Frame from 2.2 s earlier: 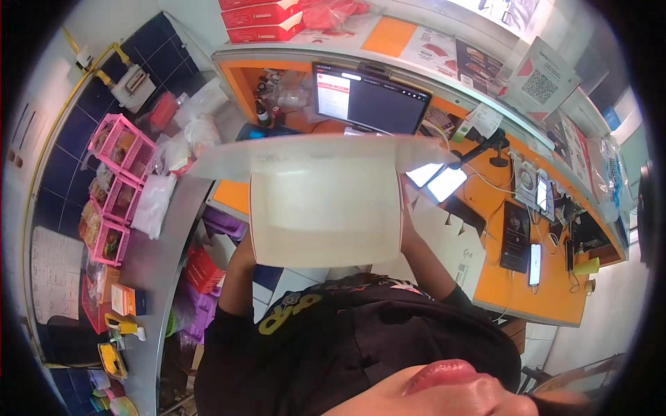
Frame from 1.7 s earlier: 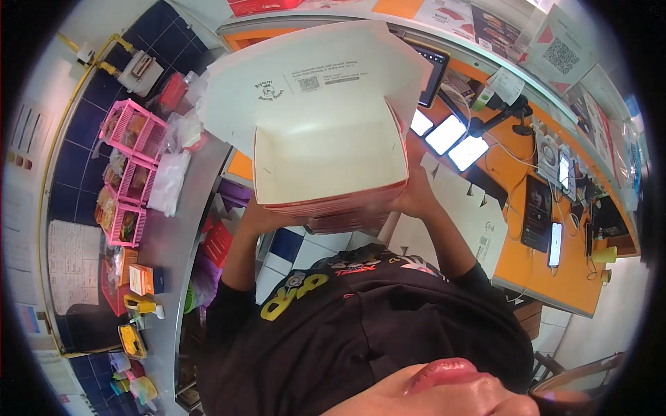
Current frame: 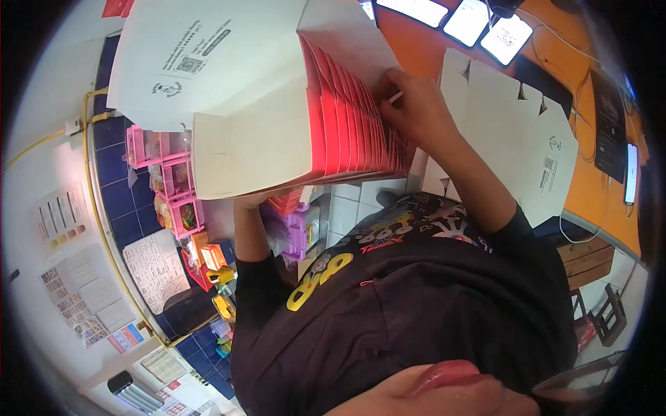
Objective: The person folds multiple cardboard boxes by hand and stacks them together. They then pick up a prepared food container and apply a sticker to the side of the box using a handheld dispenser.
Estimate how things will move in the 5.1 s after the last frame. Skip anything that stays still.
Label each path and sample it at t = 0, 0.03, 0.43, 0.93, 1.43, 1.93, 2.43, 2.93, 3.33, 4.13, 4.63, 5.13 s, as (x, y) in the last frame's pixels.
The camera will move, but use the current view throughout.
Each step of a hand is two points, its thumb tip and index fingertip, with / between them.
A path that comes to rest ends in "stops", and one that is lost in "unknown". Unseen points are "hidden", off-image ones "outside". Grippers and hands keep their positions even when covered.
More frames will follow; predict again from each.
stack of red and white cardboard boxes: (286, 120) (288, 120) (282, 127) (295, 122) (307, 129) (326, 123) (324, 134) (328, 109) (310, 114) (317, 144) (326, 172) (326, 178)
right hand: (388, 100)/(387, 90) (388, 100)/(386, 91) (387, 152)/(374, 94) (382, 181)/(374, 98) (391, 191)/(374, 113) (402, 166)/(395, 133) (403, 157)/(393, 123) (415, 122)/(399, 76) (390, 130)/(371, 85) (403, 192)/(397, 130) (417, 198)/(421, 136) (409, 206)/(413, 143)

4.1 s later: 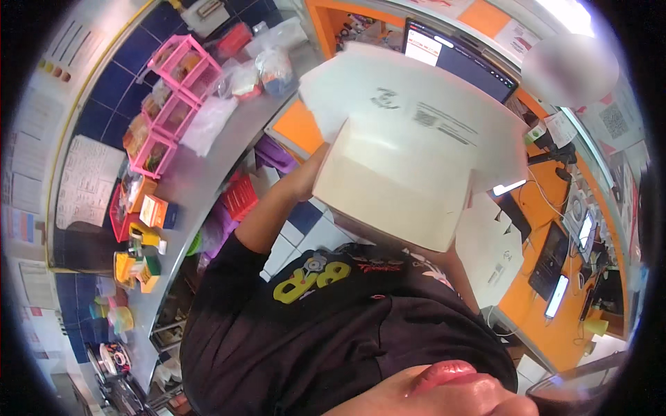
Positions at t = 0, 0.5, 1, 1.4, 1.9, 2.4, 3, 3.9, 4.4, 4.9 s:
stack of red and white cardboard boxes: (398, 172) (384, 193) (382, 197) (374, 211) (408, 174) (424, 147) (384, 168) stops
green highlighter: hidden hidden hidden hidden hidden hidden hidden (126, 244) (142, 223) (156, 235)
green highlighter cap: hidden hidden hidden hidden hidden hidden hidden (127, 250) (163, 257) (168, 253)
left hand: (342, 143)/(363, 151) (354, 136)/(371, 149) (353, 150)/(365, 159) (360, 170)/(368, 171) (369, 155)/(372, 155) (319, 176)/(331, 174) (160, 295)/(161, 290) (144, 272)/(135, 273) (164, 257)/(165, 257) (174, 249)/(169, 250)
right hand: (404, 241)/(423, 198) (401, 254)/(425, 212) (398, 255)/(423, 213) (401, 259)/(413, 224) (426, 230)/(439, 200) (435, 189)/(446, 182) (192, 243)/(190, 239) (126, 244)/(125, 243) (152, 216)/(156, 213) (162, 231)/(167, 228)

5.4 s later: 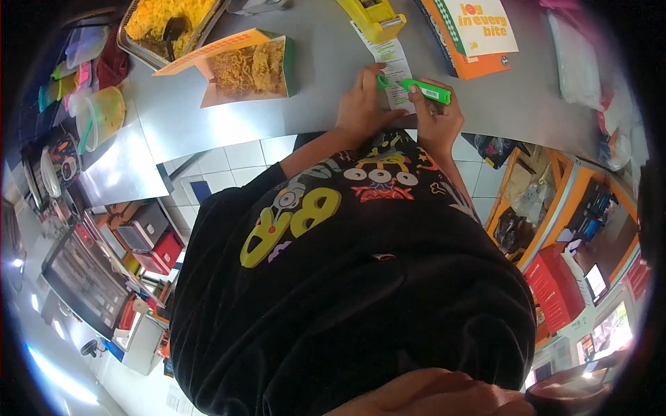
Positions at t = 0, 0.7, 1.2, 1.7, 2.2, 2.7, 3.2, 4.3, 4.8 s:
green highlighter: (427, 92) (426, 93) (418, 86) (397, 99) (383, 105) outside outside stops
"joy in every bite" food box: (242, 69) (242, 69) (242, 69) (242, 69) (242, 69) (254, 59) (252, 34) (255, 62) (243, 42)
left hand: (403, 111)/(381, 71) (404, 111)/(379, 68) (402, 112)/(381, 77) (394, 108)/(380, 82) (379, 109)/(369, 85) (241, 70)/(203, 82) (212, 49)/(174, 46) (230, 86)/(201, 76) (224, 64)/(206, 58)
right hand: (415, 91)/(423, 84) (412, 92)/(421, 87) (405, 87)/(412, 79) (381, 100)/(390, 90) (375, 104)/(382, 94) outside (278, 20)/outside (303, 43)/(278, 29) (279, 21)/outside

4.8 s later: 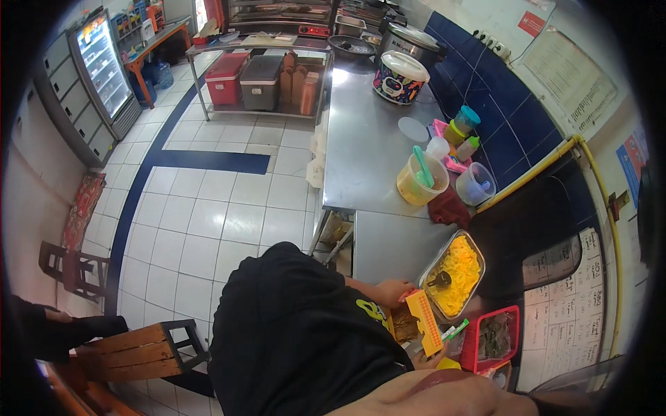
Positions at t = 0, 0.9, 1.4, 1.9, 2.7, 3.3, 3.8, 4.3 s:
"joy in every bite" food box: (416, 322) (399, 321) (399, 324) (393, 326) (402, 318) (411, 318) (404, 320) (397, 325)
left hand: (406, 305)/(414, 292) (399, 296)/(414, 291) (416, 297)/(405, 299) (400, 298)/(386, 301) (400, 283)/(400, 279) (414, 303)/(418, 290) (404, 294)/(417, 286) (399, 301)/(409, 299)
right hand: (428, 353)/(451, 340) (406, 351)/(424, 343) (391, 349)/(414, 345) (400, 353)/(420, 342) (418, 350)/(429, 329) (430, 326)/(461, 324) (431, 341)/(449, 335) (414, 343)/(427, 341)

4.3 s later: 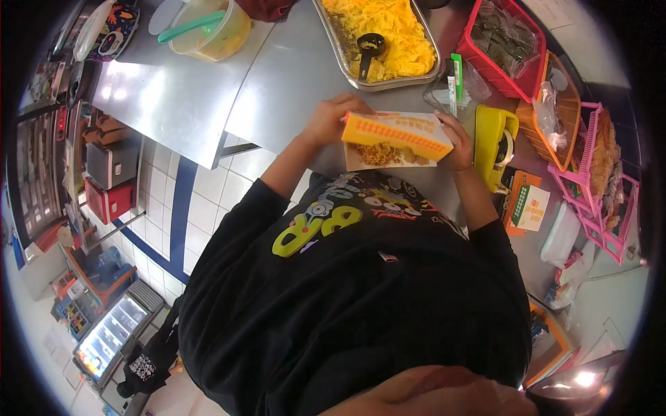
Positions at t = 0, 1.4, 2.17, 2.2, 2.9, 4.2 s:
"joy in every bite" food box: (395, 140) (382, 134) (384, 171) (386, 172) (397, 179) (410, 233)
left hand: (364, 126)/(369, 113) (360, 154)/(331, 127) (384, 137)/(393, 155) (390, 136)/(396, 155) (406, 155)/(390, 163) (434, 216)/(422, 202)
right hand: (432, 134)/(442, 124) (407, 150)/(429, 124) (376, 210)/(399, 198) (377, 213)/(398, 200) (498, 163)/(506, 158) (450, 252)/(459, 244)

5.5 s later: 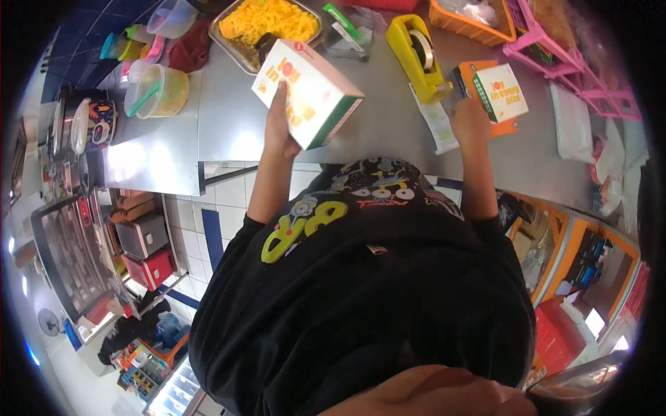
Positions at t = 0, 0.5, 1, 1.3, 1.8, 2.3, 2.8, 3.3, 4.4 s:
"joy in every bite" food box: (307, 94) (332, 87) (322, 84) (318, 74) (322, 57) (310, 63) (224, 129) (241, 150) (323, 133)
left hand: (283, 85)/(301, 77) (299, 71)/(327, 64) (281, 83)/(307, 71) (280, 81)/(305, 73) (306, 69)/(309, 67) (289, 84)/(294, 62) (217, 152)/(225, 126) (231, 171)/(250, 152) (312, 145)/(318, 150)
right hand: (445, 102)/(450, 102) (374, 115)/(389, 107) (434, 73)/(438, 75) (447, 101)/(442, 103) (410, 104)/(412, 102) (338, 97)/(339, 84) (256, 109)/(251, 99) (249, 104)/(244, 98) (434, 178)/(439, 191)

